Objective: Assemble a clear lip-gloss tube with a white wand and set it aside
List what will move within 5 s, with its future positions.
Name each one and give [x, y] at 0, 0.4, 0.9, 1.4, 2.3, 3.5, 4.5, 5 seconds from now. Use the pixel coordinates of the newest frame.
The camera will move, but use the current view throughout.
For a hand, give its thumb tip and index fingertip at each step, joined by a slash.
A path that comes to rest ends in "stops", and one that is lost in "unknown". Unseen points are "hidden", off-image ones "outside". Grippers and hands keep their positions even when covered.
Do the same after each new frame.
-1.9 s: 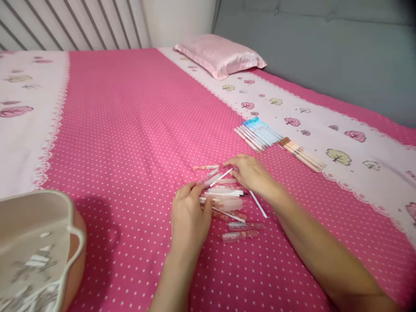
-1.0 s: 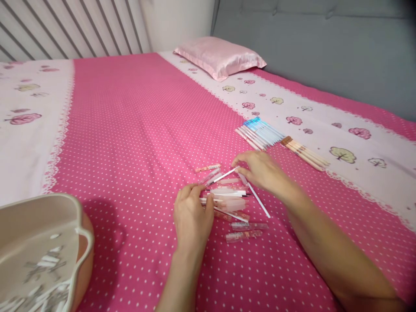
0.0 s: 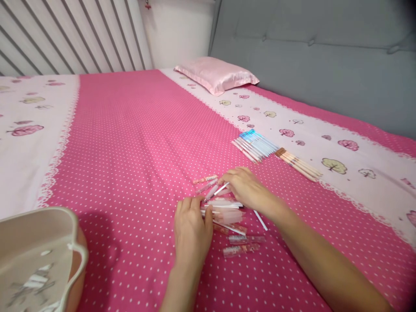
thin white wand: [221, 188] [221, 190] [217, 192] [230, 184] [229, 184] [216, 192] [213, 185] [188, 181]
frosted translucent tube section: [210, 194] [211, 195] [207, 197] [206, 196] [207, 196] [211, 196] [211, 193] [191, 189]
left hand: [206, 205]/[204, 199] [207, 206]/[205, 197] [207, 207]/[204, 197] [200, 204]/[202, 198] [202, 203]/[203, 195] [206, 203]/[209, 195] [211, 203]/[211, 192] [196, 196]/[194, 190]
right hand: [227, 186]/[219, 188] [229, 187]/[219, 187] [224, 186]/[215, 189] [245, 176]/[232, 181] [244, 176]/[234, 185] [235, 185]/[214, 179] [237, 177]/[219, 163] [245, 178]/[241, 182]

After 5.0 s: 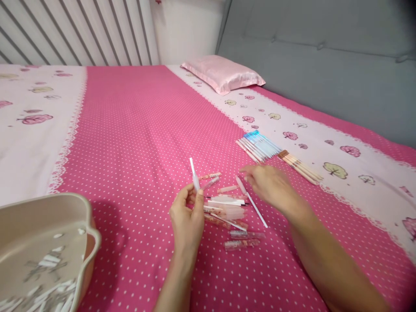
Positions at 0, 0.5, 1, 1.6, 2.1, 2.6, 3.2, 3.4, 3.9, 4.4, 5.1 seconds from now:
thin white wand: [194, 175] [193, 175] [185, 175] [178, 176] [181, 175] [199, 176] [224, 187] [224, 187] stops
frosted translucent tube section: [196, 183] [195, 183] [188, 182] [182, 183] [184, 182] [200, 184] [219, 195] stops
clear tube with pink-orange print: [215, 210] [215, 210] [211, 209] [208, 206] [218, 178] [238, 157] [250, 149] [250, 149] [243, 154] [238, 157] [235, 159]
left hand: [202, 190]/[199, 185] [201, 189]/[197, 185] [194, 189]/[193, 183] [187, 189]/[187, 183] [189, 188]/[189, 182] [204, 192]/[203, 185] [218, 201]/[222, 193] [216, 202]/[220, 193] stops
right hand: [249, 175]/[244, 179] [241, 188]/[241, 193] [223, 209]/[228, 213] [216, 205]/[216, 209] [226, 184]/[221, 178] [236, 163]/[232, 164] [243, 155]/[242, 156] [243, 155]/[241, 156] [237, 160]/[234, 158] [231, 167]/[228, 162] [230, 169]/[225, 164]

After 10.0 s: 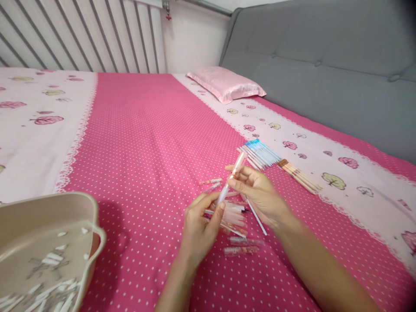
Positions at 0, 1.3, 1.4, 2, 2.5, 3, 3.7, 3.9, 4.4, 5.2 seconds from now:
thin white wand: [226, 187] [225, 186] [224, 184] [225, 188] [226, 189] [227, 205] [226, 204] [226, 205] [223, 205] [197, 189]
frosted translucent tube section: [223, 194] [222, 193] [221, 191] [222, 195] [223, 196] [225, 215] [227, 215] [226, 215] [225, 214] [205, 192]
clear tube with pink-orange print: [238, 165] [234, 164] [233, 162] [236, 166] [235, 166] [228, 173] [225, 175] [224, 175] [216, 175] [171, 181]
left hand: [223, 204]/[226, 194] [222, 202]/[225, 193] [221, 202]/[226, 191] [223, 204]/[223, 194] [224, 205]/[226, 196] [224, 204]/[240, 205] [232, 206]/[239, 212] [232, 206]/[236, 211] [230, 204]/[230, 203] [204, 190]/[202, 190]
right hand: [228, 181]/[227, 169] [229, 181]/[227, 170] [230, 180]/[226, 169] [228, 184]/[227, 173] [229, 181]/[223, 171] [227, 190]/[213, 181] [225, 194]/[220, 184] [224, 195]/[220, 184] [220, 194]/[215, 183] [214, 200]/[211, 195]

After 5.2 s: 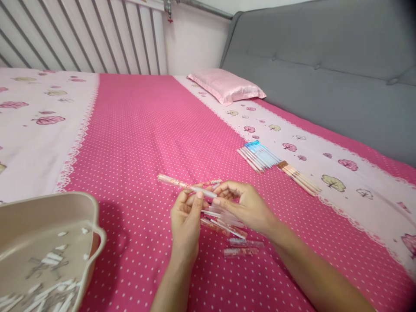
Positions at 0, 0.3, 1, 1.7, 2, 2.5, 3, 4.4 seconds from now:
thin white wand: [197, 190] [201, 186] [248, 159] stops
frosted translucent tube section: [205, 192] [209, 187] [251, 162] stops
clear tube with pink-orange print: [172, 181] [175, 183] [237, 152] [240, 154] stops
left hand: [204, 191]/[202, 191] [207, 192]/[202, 186] [202, 193]/[199, 192] [203, 194]/[200, 192] [203, 194]/[200, 192] [203, 195]/[200, 192] [201, 195]/[198, 191] [188, 190]/[180, 181]
right hand: [214, 201]/[211, 196] [219, 190]/[217, 187] [256, 165]/[257, 165] [256, 170]/[257, 170] [257, 171]/[259, 172] [255, 171]/[258, 172] [254, 170]/[256, 167] [306, 234]/[297, 220]

